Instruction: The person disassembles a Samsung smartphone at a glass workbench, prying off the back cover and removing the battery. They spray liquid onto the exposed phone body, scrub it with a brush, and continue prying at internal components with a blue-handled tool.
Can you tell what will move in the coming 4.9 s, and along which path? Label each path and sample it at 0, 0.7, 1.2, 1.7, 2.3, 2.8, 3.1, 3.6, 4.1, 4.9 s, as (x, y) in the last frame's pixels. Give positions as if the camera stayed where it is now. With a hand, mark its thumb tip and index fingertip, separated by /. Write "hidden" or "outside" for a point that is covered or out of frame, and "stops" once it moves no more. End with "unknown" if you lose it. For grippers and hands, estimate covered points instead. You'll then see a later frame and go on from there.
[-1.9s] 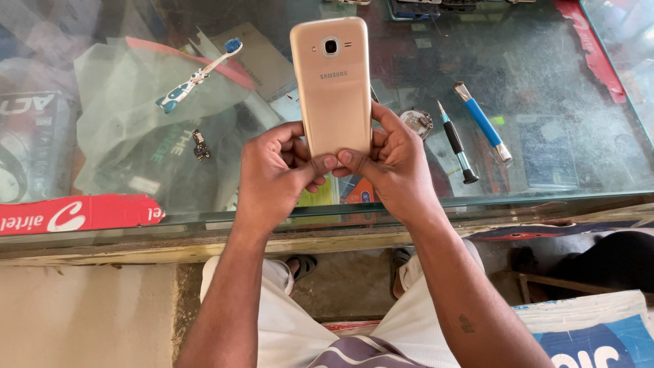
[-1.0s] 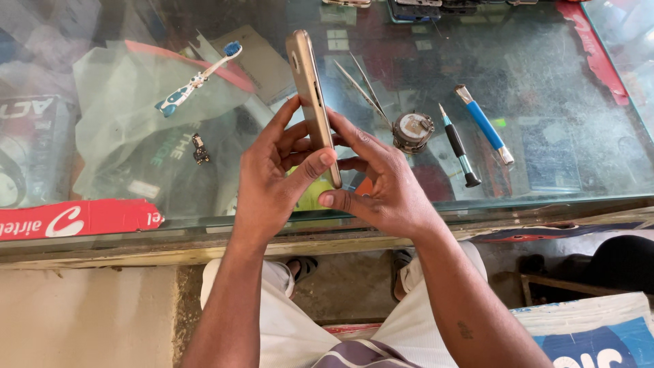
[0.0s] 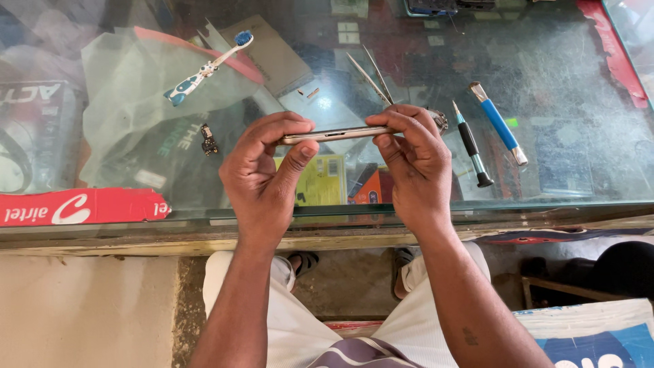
gold Samsung smartphone: (337, 134) (337, 138) (337, 139) (332, 147) (333, 152) (338, 150) (332, 145) (336, 127) (342, 133) (351, 128)
left hand: (314, 145)/(303, 128) (321, 150)/(311, 132) (324, 147)/(311, 134) (326, 151)/(307, 138) (337, 160)/(322, 133) (334, 154)/(323, 139) (292, 133)/(289, 130) (268, 120)/(280, 111) (280, 117)/(287, 147) (346, 164)/(338, 139)
right hand: (376, 136)/(369, 119) (362, 147)/(363, 123) (362, 148)/(370, 115) (364, 146)/(364, 135) (355, 154)/(358, 131) (361, 147)/(366, 132) (384, 128)/(379, 120) (397, 121)/(385, 114) (404, 122)/(409, 93) (417, 118)/(397, 89)

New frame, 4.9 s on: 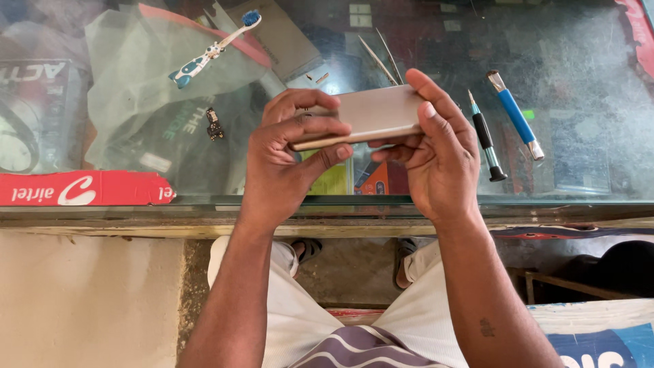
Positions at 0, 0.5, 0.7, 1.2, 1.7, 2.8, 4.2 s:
gold Samsung smartphone: (360, 117) (351, 121) (353, 119) (354, 135) (353, 140) (356, 157) (369, 150)
left hand: (354, 154)/(346, 128) (328, 127)/(308, 106) (325, 131)/(313, 108) (325, 134)/(318, 116) (310, 123)/(307, 115) (352, 152)/(351, 127) (365, 146)/(363, 125)
right hand: (429, 108)/(410, 77) (392, 126)/(390, 112) (398, 123)/(397, 102) (402, 129)/(402, 104) (398, 131)/(403, 118) (363, 157)/(366, 138) (377, 151)/(381, 127)

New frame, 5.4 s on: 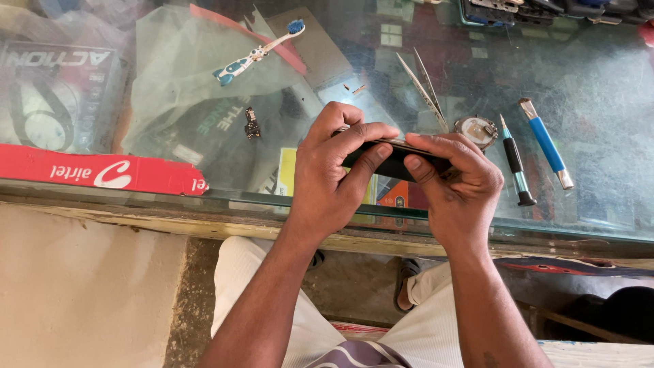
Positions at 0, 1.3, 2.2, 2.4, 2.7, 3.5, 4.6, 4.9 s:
gold Samsung smartphone: (396, 158) (397, 155) (398, 143) (401, 141) (402, 141) (383, 155) (396, 160) (393, 161)
left hand: (389, 148)/(393, 128) (367, 137)/(359, 108) (357, 142)/(358, 121) (339, 122)/(346, 100) (343, 125)/(349, 100) (372, 135)/(343, 107) (389, 139)/(354, 111) (385, 141)/(353, 110)
right hand: (405, 159)/(411, 137) (440, 149)/(444, 134) (445, 146)/(457, 123) (445, 147)/(461, 125) (434, 152)/(459, 124) (548, 22)/outside outside outside

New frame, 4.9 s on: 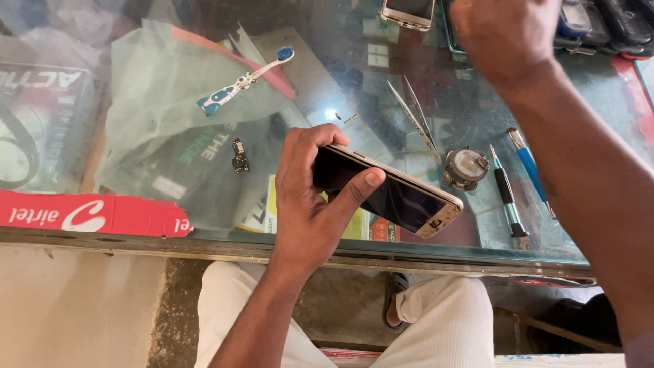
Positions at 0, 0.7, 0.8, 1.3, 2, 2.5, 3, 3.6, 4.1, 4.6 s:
gold Samsung smartphone: (388, 192) (380, 191) (379, 191) (376, 188) (374, 189) (373, 189) (372, 188) (373, 188) (367, 184) (315, 146)
opened phone with exposed black battery: hidden (518, 24) (518, 24) (518, 24) (517, 20) (516, 21) (517, 18) (539, 16) (599, 20) (433, 216)
black smartphone: hidden (407, 7) (408, 7) (422, 12) stops
left hand: (380, 172)/(346, 139) (372, 172)/(340, 144) (372, 172)/(340, 144) (368, 171)/(338, 144) (367, 171)/(337, 144) (365, 171)/(336, 144) (364, 171)/(335, 144) (365, 171)/(333, 144) (357, 167)/(326, 142) (271, 149)/(248, 138)
right hand: (469, 2)/(479, 0) (406, 33)/(414, 31) (402, 40)/(414, 26) (525, 59)/(528, 28) (507, 51)/(515, 43) (518, 43)/(527, 46) (510, 48)/(523, 39) (552, 30)/(556, 27) (630, 58)/(632, 51) (504, 207)/(505, 203)

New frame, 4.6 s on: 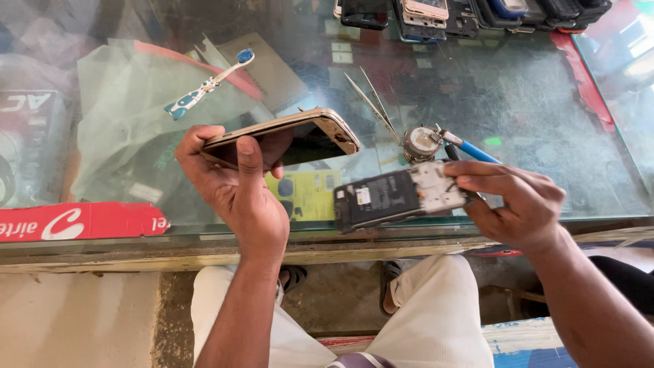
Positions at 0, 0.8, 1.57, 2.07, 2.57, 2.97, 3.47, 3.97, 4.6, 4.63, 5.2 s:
gold Samsung smartphone: (282, 139) (275, 137) (299, 131) (351, 158) (351, 158) (413, 104) (427, 11) outside outside outside (370, 2)
opened phone with exposed black battery: (403, 195) (331, 176) (346, 159) stops
left hand: (239, 145)/(218, 138) (234, 143)/(211, 137) (269, 131)/(245, 123) (317, 147)/(303, 108) (299, 141)/(295, 110) (307, 148)/(299, 110) (323, 150)/(317, 122) (324, 149)/(323, 132) stops
right hand: (467, 180)/(467, 175) (298, 250)/(311, 204) (390, 187)/(383, 169) (393, 177)/(393, 148) (411, 168)/(398, 143) (483, 142)/(471, 118) (456, 27)/(446, 26) (386, 8)/(382, 9) (385, 21)/(383, 22) (384, 21)/(384, 21) (376, 24)/(401, 15)

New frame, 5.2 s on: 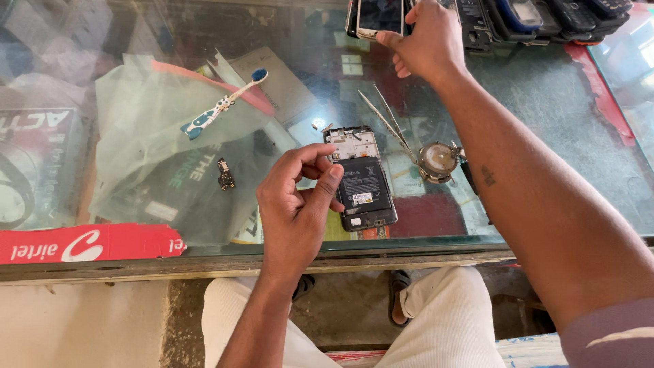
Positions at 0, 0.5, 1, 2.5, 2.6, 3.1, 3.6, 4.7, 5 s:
gold Samsung smartphone: (380, 14) hidden hidden hidden hidden hidden hidden (393, 37) (393, 37)
opened phone with exposed black battery: (360, 178) (360, 178) (360, 178) (356, 189) (356, 188) (355, 181) (353, 181) (348, 184) (349, 186)
left hand: (338, 165)/(336, 148) (333, 158)/(328, 143) (369, 174)/(354, 117) (292, 143)/(319, 131) (293, 149)/(313, 138) (309, 175)/(318, 156) (332, 217)/(334, 198) (323, 228)/(334, 207) (329, 233)/(338, 210)
right hand: (387, 36)/(412, 27) (475, 104)/(474, 96) (409, 218)/(397, 198) (377, 243)/(390, 207) (378, 239)/(392, 208) (388, 228)/(394, 198) (638, 177)/outside (424, 134)/(431, 101) (418, 127)/(426, 91)

